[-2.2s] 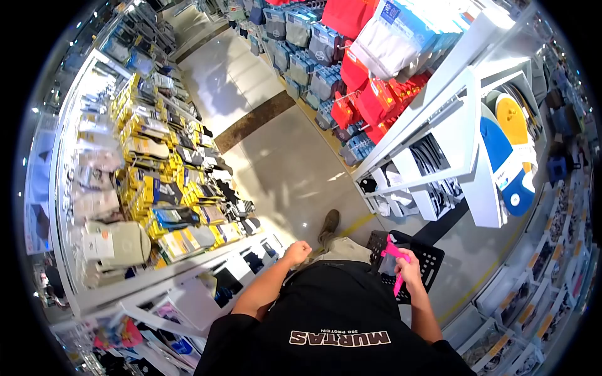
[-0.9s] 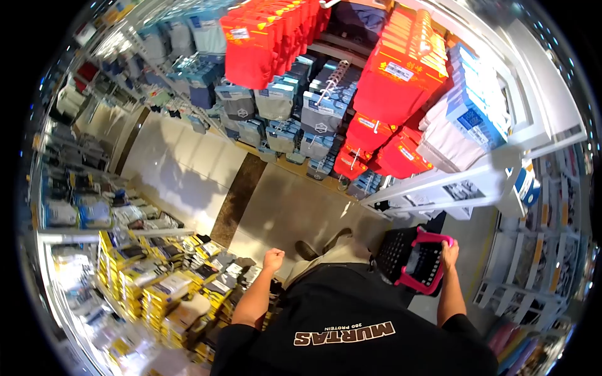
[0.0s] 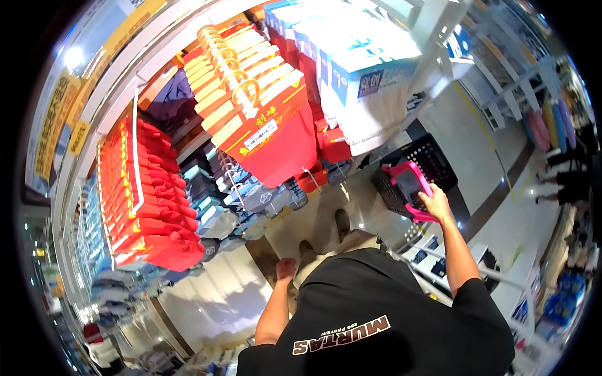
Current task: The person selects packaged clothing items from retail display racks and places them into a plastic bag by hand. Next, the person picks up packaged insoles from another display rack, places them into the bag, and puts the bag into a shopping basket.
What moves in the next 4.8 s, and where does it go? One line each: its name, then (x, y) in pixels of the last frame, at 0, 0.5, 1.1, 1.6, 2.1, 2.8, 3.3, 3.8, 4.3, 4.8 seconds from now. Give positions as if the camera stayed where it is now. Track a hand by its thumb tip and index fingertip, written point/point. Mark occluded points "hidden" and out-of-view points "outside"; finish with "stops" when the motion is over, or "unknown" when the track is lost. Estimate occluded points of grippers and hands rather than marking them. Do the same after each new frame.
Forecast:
black shopping basket with pink handle: (414, 179) (383, 209) (362, 238) (380, 216) (369, 212) (392, 204) (389, 222) (385, 226) (347, 244) (262, 275)
translucent white plastic bag: hidden hidden (344, 221) (344, 221) (347, 220) (370, 225) (419, 210) (456, 217) (353, 277) (256, 280)
left hand: (293, 260)/(294, 261) (282, 263)/(282, 263) (312, 238)/(315, 239) (314, 245)/(313, 241) (318, 241)/(314, 235) (342, 230)/(339, 229) (362, 217)/(362, 222) (349, 230)/(340, 224) (240, 251)/(258, 243) (256, 280)/(244, 245)
right hand: (421, 193)/(426, 187) (377, 237)/(384, 233) (308, 277)/(315, 265) (357, 246)/(358, 244) (351, 233)/(356, 230) (370, 224)/(371, 223) (440, 214)/(432, 211) (498, 223)/(483, 218) (463, 288)/(436, 254) (240, 277)/(246, 274)

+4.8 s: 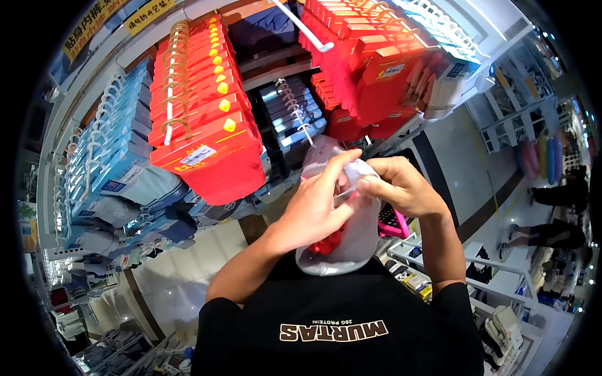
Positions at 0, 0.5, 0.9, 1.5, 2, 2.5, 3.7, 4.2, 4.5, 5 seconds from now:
translucent white plastic bag: (337, 211) (342, 208) (355, 219) (340, 219) (336, 222) (303, 217) (299, 218) (291, 218) (293, 217) (294, 213)
red underwear pack with hook: hidden hidden hidden hidden hidden hidden (310, 101) (270, 40) (268, 64) (268, 64)
left hand: (355, 201)/(353, 159) (340, 190)/(343, 190) (338, 205)/(339, 205) (319, 218)/(317, 209) (321, 201)/(316, 212) (307, 202)/(310, 211) (284, 200)/(287, 205) (278, 200)/(283, 211) (278, 202)/(282, 207) (283, 195)/(289, 201)
right hand: (362, 184)/(355, 189) (356, 203)/(364, 187) (395, 210)/(393, 207) (357, 197)/(360, 196) (357, 199)/(359, 197) (309, 225)/(313, 211) (327, 96)/(330, 81) (277, 16)/(280, 11) (280, 62)/(305, 43) (299, 220)/(302, 208)

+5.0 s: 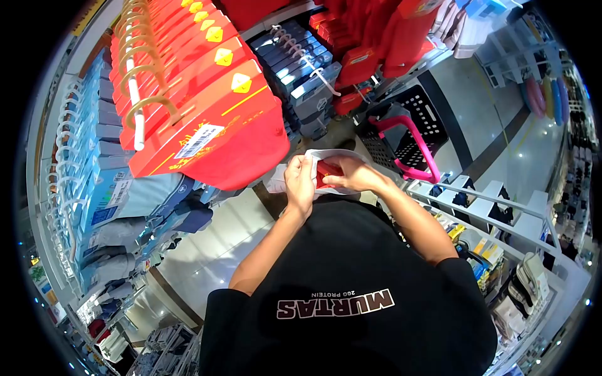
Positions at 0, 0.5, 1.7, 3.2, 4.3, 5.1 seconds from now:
red underwear pack with hook: hidden (334, 171) outside (263, 11) (263, 11) hidden
red underwear pack with hook: hidden hidden hidden (330, 180) (306, 12) outside
left hand: (306, 155)/(315, 162) (295, 153)/(304, 158) (303, 164)/(309, 173) (310, 161)/(317, 167) (306, 167)/(309, 168) (303, 165)/(308, 171)
right hand: (328, 180)/(327, 166) (351, 175)/(347, 164) outside (341, 188)/(337, 177) outside (321, 99)/(315, 96)

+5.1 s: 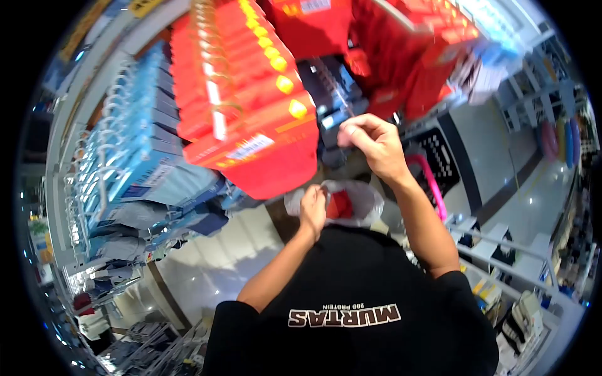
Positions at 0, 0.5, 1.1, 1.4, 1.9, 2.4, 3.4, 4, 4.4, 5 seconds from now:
translucent white plastic bag: (339, 203) (349, 203) (346, 203) (348, 199) (339, 202) (345, 208) (341, 200) (366, 204) stops
red underwear pack with hook: hidden hidden (340, 206) (350, 205) (381, 162) (353, 64) (311, 29) stops
left hand: (322, 189)/(326, 195) (339, 189)/(343, 195) (330, 183)/(337, 188) (327, 180)/(334, 185) (321, 184)/(327, 190) (324, 192)/(329, 193) (332, 182)/(337, 189) (360, 187)/(359, 197) (360, 185)/(362, 193) (367, 187)/(371, 188)
right hand: (349, 131)/(344, 128) (332, 213)/(330, 206) (352, 206)/(344, 193) (364, 210)/(365, 197) (408, 154)/(402, 142) (405, 43)/(393, 38) (349, 200)/(350, 198) (336, 209)/(336, 193) (337, 211)/(338, 195) (344, 212)/(344, 198)

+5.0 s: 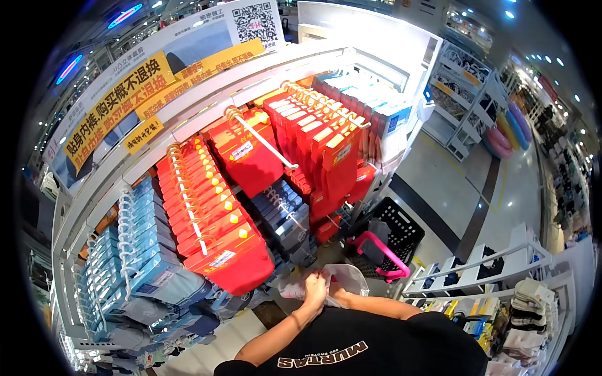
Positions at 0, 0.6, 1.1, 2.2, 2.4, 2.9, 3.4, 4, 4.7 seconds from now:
translucent white plastic bag: (329, 284) (326, 284) (317, 278) (309, 290) (313, 288) (310, 286) (325, 284) (327, 285) (341, 279)
red underwear pack with hook: hidden hidden (326, 284) (261, 167) (251, 166) (256, 162) stops
left hand: (326, 271)/(330, 272) (320, 271)/(323, 271) (300, 266)/(306, 270) (290, 280)/(296, 281) (293, 280)/(296, 280) (293, 275)/(299, 278) (320, 271)/(324, 274) (323, 273)/(327, 275) (330, 267)/(335, 268)
right hand: (320, 298)/(317, 287) (319, 291)/(314, 278) (331, 285)/(330, 275) (284, 137)/(276, 141) (263, 139)/(264, 135) (309, 285)/(311, 284) (310, 293)/(311, 287) (309, 291)/(308, 281) (329, 291)/(326, 282)

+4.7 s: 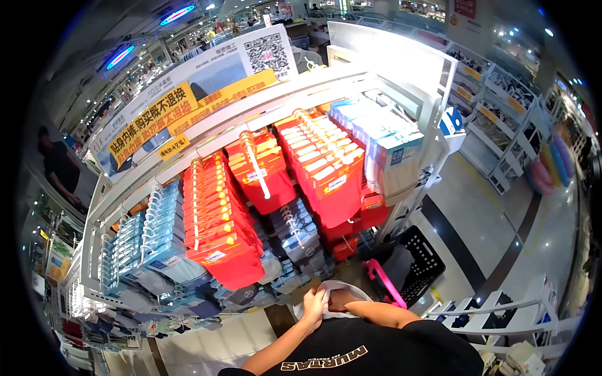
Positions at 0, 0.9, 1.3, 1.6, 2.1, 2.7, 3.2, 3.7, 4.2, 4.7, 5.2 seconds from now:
translucent white plastic bag: (331, 299) (353, 308) (350, 309) (335, 310) (322, 319) (331, 322) (331, 321) (325, 321) (325, 319) (320, 312) (302, 312)
red underwear pack with hook: hidden hidden hidden hidden hidden hidden hidden hidden hidden (314, 313) (307, 267)
left hand: (323, 286)/(328, 288) (333, 301)/(340, 304) (327, 301)/(334, 305) (314, 302)/(319, 306) (298, 310)/(304, 312) (313, 315)/(317, 317) (320, 316)/(323, 319) (321, 313)/(324, 317) (321, 310)/(324, 315) (296, 308)/(301, 312) (285, 309)/(289, 311)
right hand: (325, 308)/(326, 299) (326, 316)/(325, 308) (339, 322)/(336, 320) (321, 315)/(321, 316) (326, 319)/(319, 313) (331, 314)/(329, 314) (320, 324)/(321, 322) (319, 327)/(322, 324) (321, 321)/(325, 320) (321, 316)/(323, 310) (319, 249)/(316, 242)

